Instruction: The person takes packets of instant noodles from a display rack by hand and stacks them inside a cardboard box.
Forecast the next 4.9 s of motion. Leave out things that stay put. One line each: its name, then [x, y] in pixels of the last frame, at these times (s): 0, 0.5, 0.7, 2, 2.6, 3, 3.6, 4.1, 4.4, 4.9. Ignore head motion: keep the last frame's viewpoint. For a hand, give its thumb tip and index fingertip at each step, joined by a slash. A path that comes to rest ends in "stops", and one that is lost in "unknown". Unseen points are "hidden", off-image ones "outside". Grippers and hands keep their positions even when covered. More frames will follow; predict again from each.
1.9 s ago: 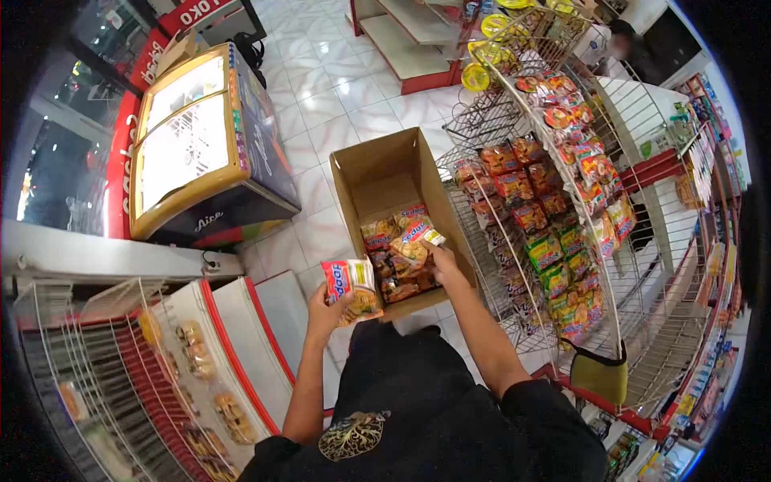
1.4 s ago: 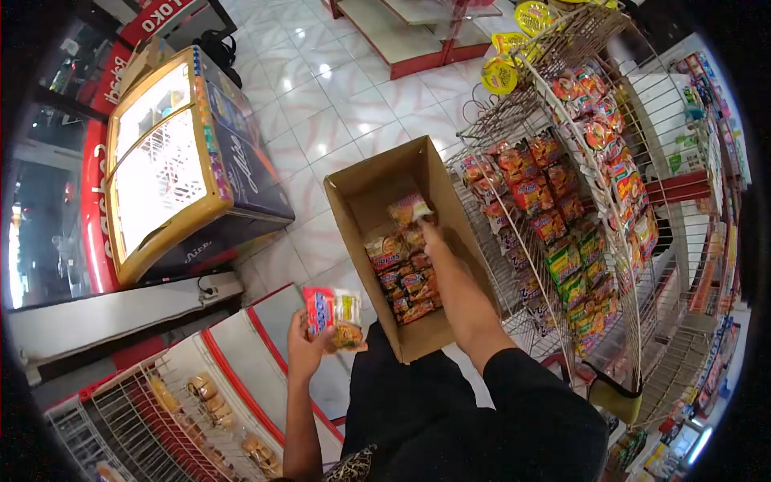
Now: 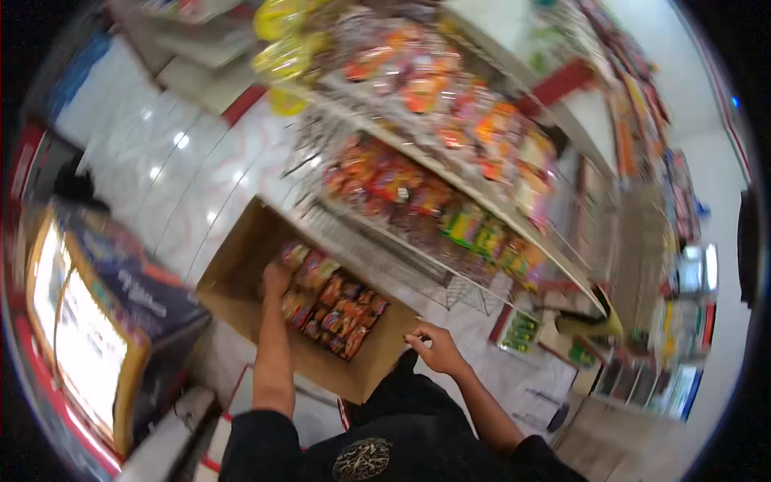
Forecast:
white and orange Sedaap noodle packet: [531, 199] [531, 199] [531, 199] [555, 170] [550, 165] [589, 192] [534, 373] [356, 465] [357, 436] [290, 319]
white and orange Sedaap noodle packet: [537, 154] [537, 154] [537, 154] [554, 156] [549, 156] [585, 184] [561, 345] [375, 449] [372, 393] [387, 326]
left hand: [285, 263]/[283, 271] [422, 307]/[413, 309] [612, 287]/[602, 280] [561, 177]/[535, 158] [561, 165]/[531, 142] [592, 191]/[576, 172] [536, 392]/[516, 342] [354, 475]/[335, 443] [348, 438]/[332, 419] [287, 323]/[260, 314]
right hand: [413, 334]/[413, 333] [658, 467]/[647, 467] unknown

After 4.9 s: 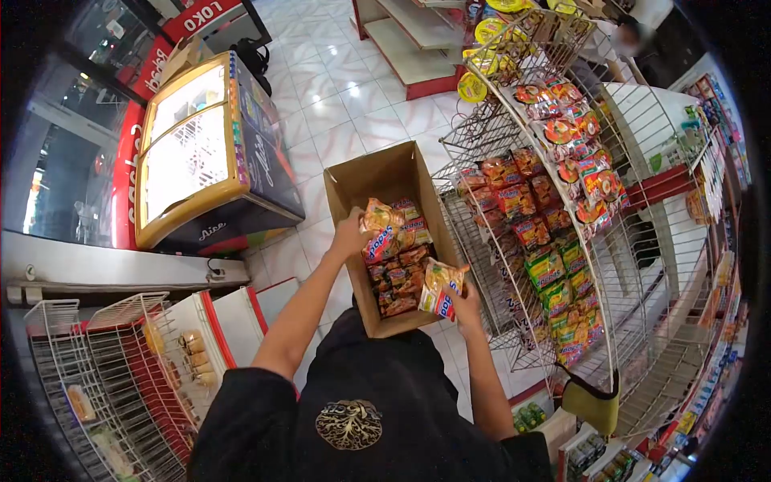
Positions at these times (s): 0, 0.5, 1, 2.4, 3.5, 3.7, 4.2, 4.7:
white and orange Sedaap noodle packet: [381, 230] [379, 215] [368, 201] hidden hidden hidden hidden hidden
white and orange Sedaap noodle packet: [442, 289] [430, 304] [404, 250] [375, 229] [405, 251] stops
left hand: [376, 232]/[361, 214] [376, 217]/[368, 215] [402, 216]/[400, 225] [395, 212]/[389, 210] unknown
right hand: [446, 285]/[452, 279] [431, 296]/[439, 295] [410, 248]/[415, 252] [447, 258]/[451, 259] [613, 421]/[619, 421] [626, 415]/[638, 410] [661, 360]/[672, 343] [616, 228]/[620, 224]

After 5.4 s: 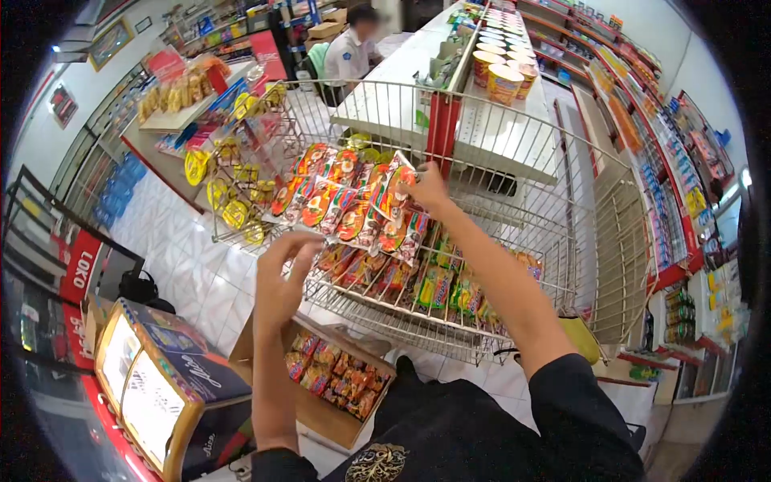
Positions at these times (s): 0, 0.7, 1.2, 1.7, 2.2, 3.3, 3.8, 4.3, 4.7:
red and white Indomie noodle packet: [394, 184] [501, 238] [501, 247] [461, 413] [433, 406] [314, 383] [327, 356] [343, 349] [330, 351]
red and white Indomie noodle packet: [399, 197] [406, 189] [392, 195] [416, 404] [414, 426] [310, 395] [322, 366] [338, 358] [325, 360]
left hand: [311, 246]/[317, 243] [408, 243]/[405, 210] [403, 236]/[401, 205] [422, 417]/[405, 384] [401, 422]/[387, 407] [311, 381]/[295, 365] [322, 360]/[311, 348] [343, 365]/[337, 359] [320, 363]/[315, 355]
right hand: [399, 188]/[419, 170] [503, 235]/[507, 225] [515, 254]/[517, 232] [489, 428]/[479, 394] [433, 400]/[425, 398] [412, 385]/[411, 385] [422, 394]/[419, 397] [426, 394]/[425, 397] [428, 399]/[428, 403]

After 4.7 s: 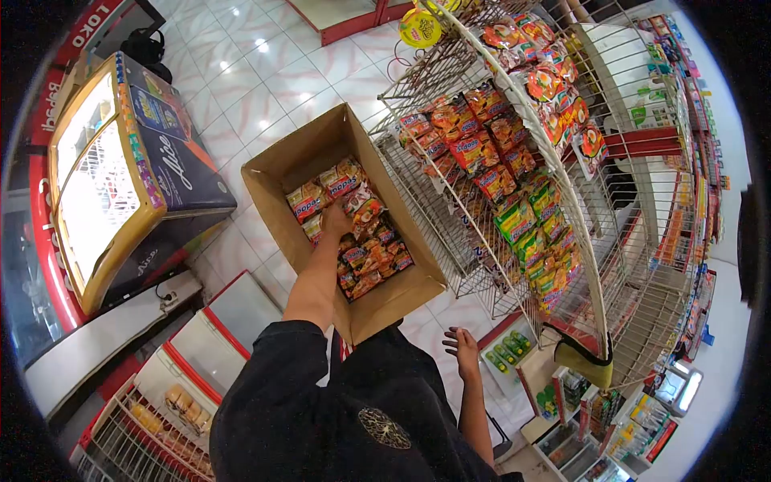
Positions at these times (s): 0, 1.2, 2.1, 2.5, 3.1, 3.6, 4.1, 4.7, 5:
red and white Indomie noodle packet: [590, 146] [590, 146] [590, 146] [590, 146] [590, 146] [588, 145] [570, 162] [695, 198] [486, 251]
red and white Indomie noodle packet: hidden hidden hidden hidden hidden hidden [567, 142] [660, 174] [458, 217]
left hand: [346, 217]/[342, 204] [361, 206]/[351, 191] [338, 212]/[325, 201] [358, 233]/[350, 227] [403, 282]/[399, 276] [456, 258]/[454, 251] [472, 261]/[469, 255] [444, 285]/[433, 257] [462, 349]/[402, 276]
right hand: [461, 328]/[451, 329] [450, 337]/[445, 338] [485, 322]/[482, 320] [608, 163]/[604, 156] [559, 102]/[566, 107] [602, 140]/[604, 129] [592, 159]/[599, 133] [709, 203]/[713, 151] [544, 253]/[541, 138]

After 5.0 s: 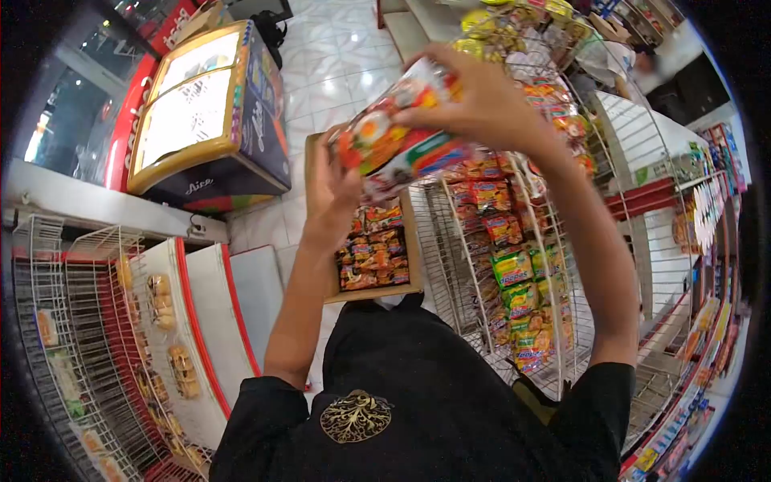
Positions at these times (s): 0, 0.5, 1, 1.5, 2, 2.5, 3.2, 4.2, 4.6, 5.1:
red and white Indomie noodle packet: [395, 130] [259, 286] [335, 194] [349, 195] stops
red and white Indomie noodle packet: [416, 163] [360, 184] [382, 188] stops
red and white Indomie noodle packet: [576, 165] [576, 165] [576, 165] [576, 165] [576, 165] [576, 165] [574, 173] [374, 209] [319, 251] [287, 264]
red and white Indomie noodle packet: [545, 170] [545, 170] [545, 170] [545, 170] [545, 170] [545, 170] [545, 170] [573, 171] [607, 109] [361, 188]
left hand: [361, 167]/[351, 135] [242, 290]/[240, 288] [324, 194]/[312, 180] [376, 193]/[367, 174] [367, 192]/[362, 184] [395, 217]/[393, 212] [473, 213]/[468, 209] [362, 217]/[355, 197] [308, 252]/[309, 245] [276, 264]/[278, 257]
right hand: [414, 115]/[423, 74] [348, 181]/[361, 162] [376, 204]/[384, 206] [397, 264]/[397, 265] [415, 265]/[417, 264] [577, 197]/[583, 204] [561, 174]/[577, 178] [583, 175]/[589, 175] [633, 113]/[640, 104] [367, 182]/[380, 170]

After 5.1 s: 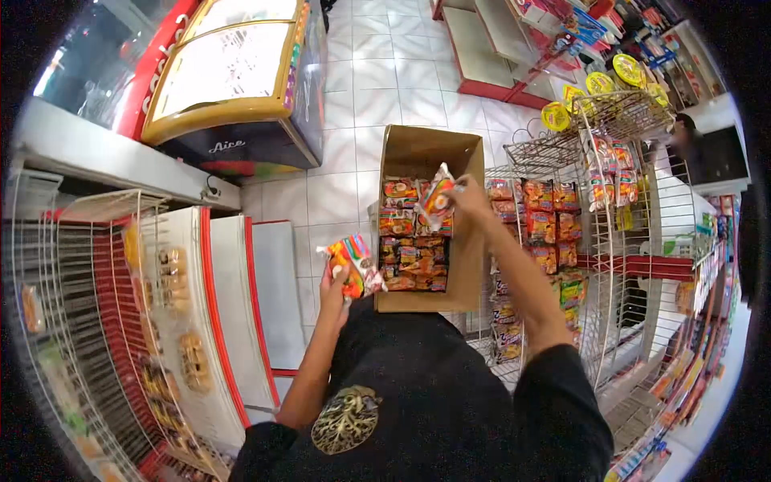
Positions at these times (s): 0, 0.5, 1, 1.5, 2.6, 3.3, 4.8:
red and white Indomie noodle packet: [354, 266] [298, 275] [379, 204] [411, 186] [426, 192] hidden hidden
red and white Indomie noodle packet: [437, 196] [399, 223] [406, 220] [403, 219] hidden hidden hidden
red and white Indomie noodle packet: [627, 190] [627, 190] [627, 190] [627, 190] [627, 190] [627, 193] [476, 267]
red and white Indomie noodle packet: [600, 190] [600, 190] [600, 190] [600, 190] [600, 190] [600, 190] [608, 205]
left hand: [345, 267]/[341, 256] [292, 276]/[286, 265] [374, 208]/[367, 192] [409, 186]/[409, 180] [433, 203]/[432, 192] [469, 255]/[465, 248] [467, 267]/[459, 249]
right hand: [445, 192]/[459, 182] [407, 223]/[419, 215] [415, 231]/[421, 226] [455, 285]/[457, 280] [640, 281]/[641, 281] [626, 192]/[619, 207] [619, 206]/[618, 198]

